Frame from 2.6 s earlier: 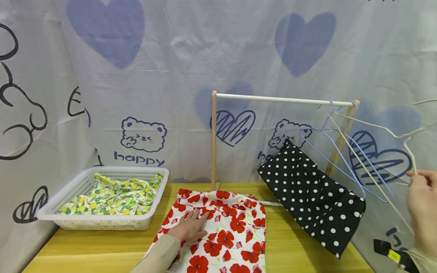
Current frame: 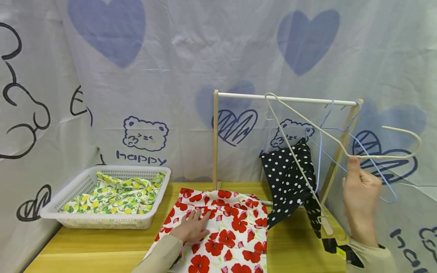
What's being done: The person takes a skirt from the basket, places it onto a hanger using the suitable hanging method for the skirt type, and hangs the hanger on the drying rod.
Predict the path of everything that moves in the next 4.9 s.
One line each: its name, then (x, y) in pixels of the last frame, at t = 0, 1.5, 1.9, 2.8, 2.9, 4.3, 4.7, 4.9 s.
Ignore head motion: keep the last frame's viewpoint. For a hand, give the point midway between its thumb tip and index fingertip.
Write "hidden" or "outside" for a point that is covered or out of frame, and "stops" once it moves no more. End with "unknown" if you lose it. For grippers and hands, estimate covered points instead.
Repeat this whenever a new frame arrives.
white clothes hanger: (324, 155) (290, 186) (286, 197) (278, 202) (280, 205) (270, 218) (265, 218) (263, 219)
right hand: (344, 173) (277, 181) (284, 190) (277, 188) (278, 189) (260, 191) stops

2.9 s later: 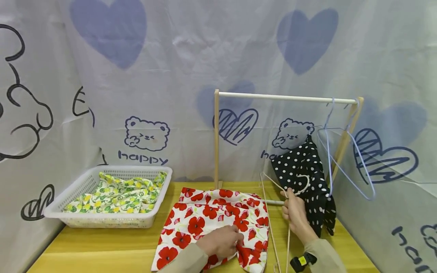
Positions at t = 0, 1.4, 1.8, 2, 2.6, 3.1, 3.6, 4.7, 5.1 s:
white clothes hanger: (281, 203) (272, 216) (267, 217) (264, 217) (268, 217) (267, 217) (262, 216) (253, 215) (251, 215)
red floral skirt: (216, 228) (217, 223) (219, 223) (220, 226) (224, 230) (231, 228) (231, 229) (235, 231) (235, 230)
left hand: (235, 243) (245, 230) (248, 224) (251, 237) (229, 212) (231, 203) (233, 203) (233, 204) (230, 201)
right hand: (279, 187) (261, 190) (261, 190) (261, 189) (260, 190) (258, 190) (254, 191) (242, 196) (242, 201)

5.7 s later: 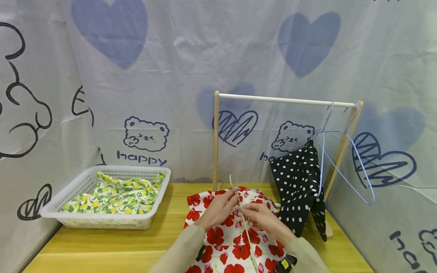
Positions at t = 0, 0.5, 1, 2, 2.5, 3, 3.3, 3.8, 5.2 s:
white clothes hanger: (244, 216) (242, 216) (238, 217) (231, 211) (226, 213) (230, 196) (239, 174) (234, 172) (243, 170)
red floral skirt: (234, 234) (234, 232) (233, 233) (234, 231) (231, 233) (234, 228) (235, 224) (230, 217) (233, 215)
left hand: (237, 189) (240, 199) (237, 199) (235, 195) (229, 196) (237, 178) (245, 167) (242, 163) (251, 150)
right hand: (238, 207) (261, 205) (262, 210) (253, 195) (245, 204) (249, 192) (259, 166) (267, 164) (248, 175)

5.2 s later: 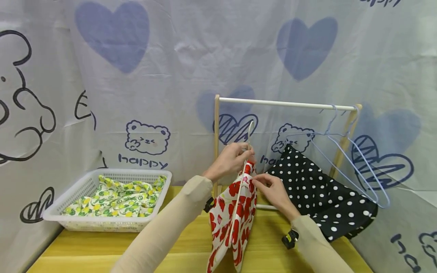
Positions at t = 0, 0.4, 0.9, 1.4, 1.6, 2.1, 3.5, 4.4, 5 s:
white clothes hanger: (243, 173) (247, 172) (254, 173) (268, 164) (274, 155) (289, 151) (323, 140) (335, 142) (336, 143)
red floral skirt: (234, 217) (235, 215) (239, 218) (253, 215) (259, 206) (269, 201) (300, 190) (311, 193) (312, 194)
left hand: (251, 153) (252, 152) (255, 149) (256, 149) (242, 153) (213, 159) stops
right hand: (249, 178) (249, 179) (250, 181) (264, 176) (272, 172) (285, 166) (317, 150) (329, 155) (332, 158)

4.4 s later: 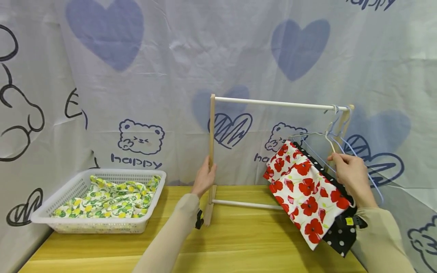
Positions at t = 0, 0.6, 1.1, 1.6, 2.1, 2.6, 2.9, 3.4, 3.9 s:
left hand: (211, 157) (211, 160) (211, 161) (211, 164) (210, 171) (209, 179) (204, 182) (182, 188) (168, 196)
right hand: (323, 154) (325, 157) (331, 159) (336, 159) (349, 158) (349, 160) (346, 160) (312, 165) (284, 180)

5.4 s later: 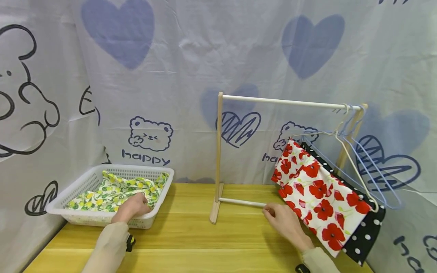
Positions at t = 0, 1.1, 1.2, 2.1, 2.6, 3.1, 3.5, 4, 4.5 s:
lemon print skirt: (122, 195) (155, 178) (160, 178) (187, 189) (195, 194) (216, 211) (225, 220) (232, 224) (230, 224)
left hand: (149, 206) (161, 160) (166, 158) (225, 178) (240, 196) (254, 207) (250, 217) (203, 198) (190, 196)
right hand: (260, 207) (256, 211) (256, 212) (245, 213) (248, 204) (251, 205) (258, 191) (266, 205) (264, 218)

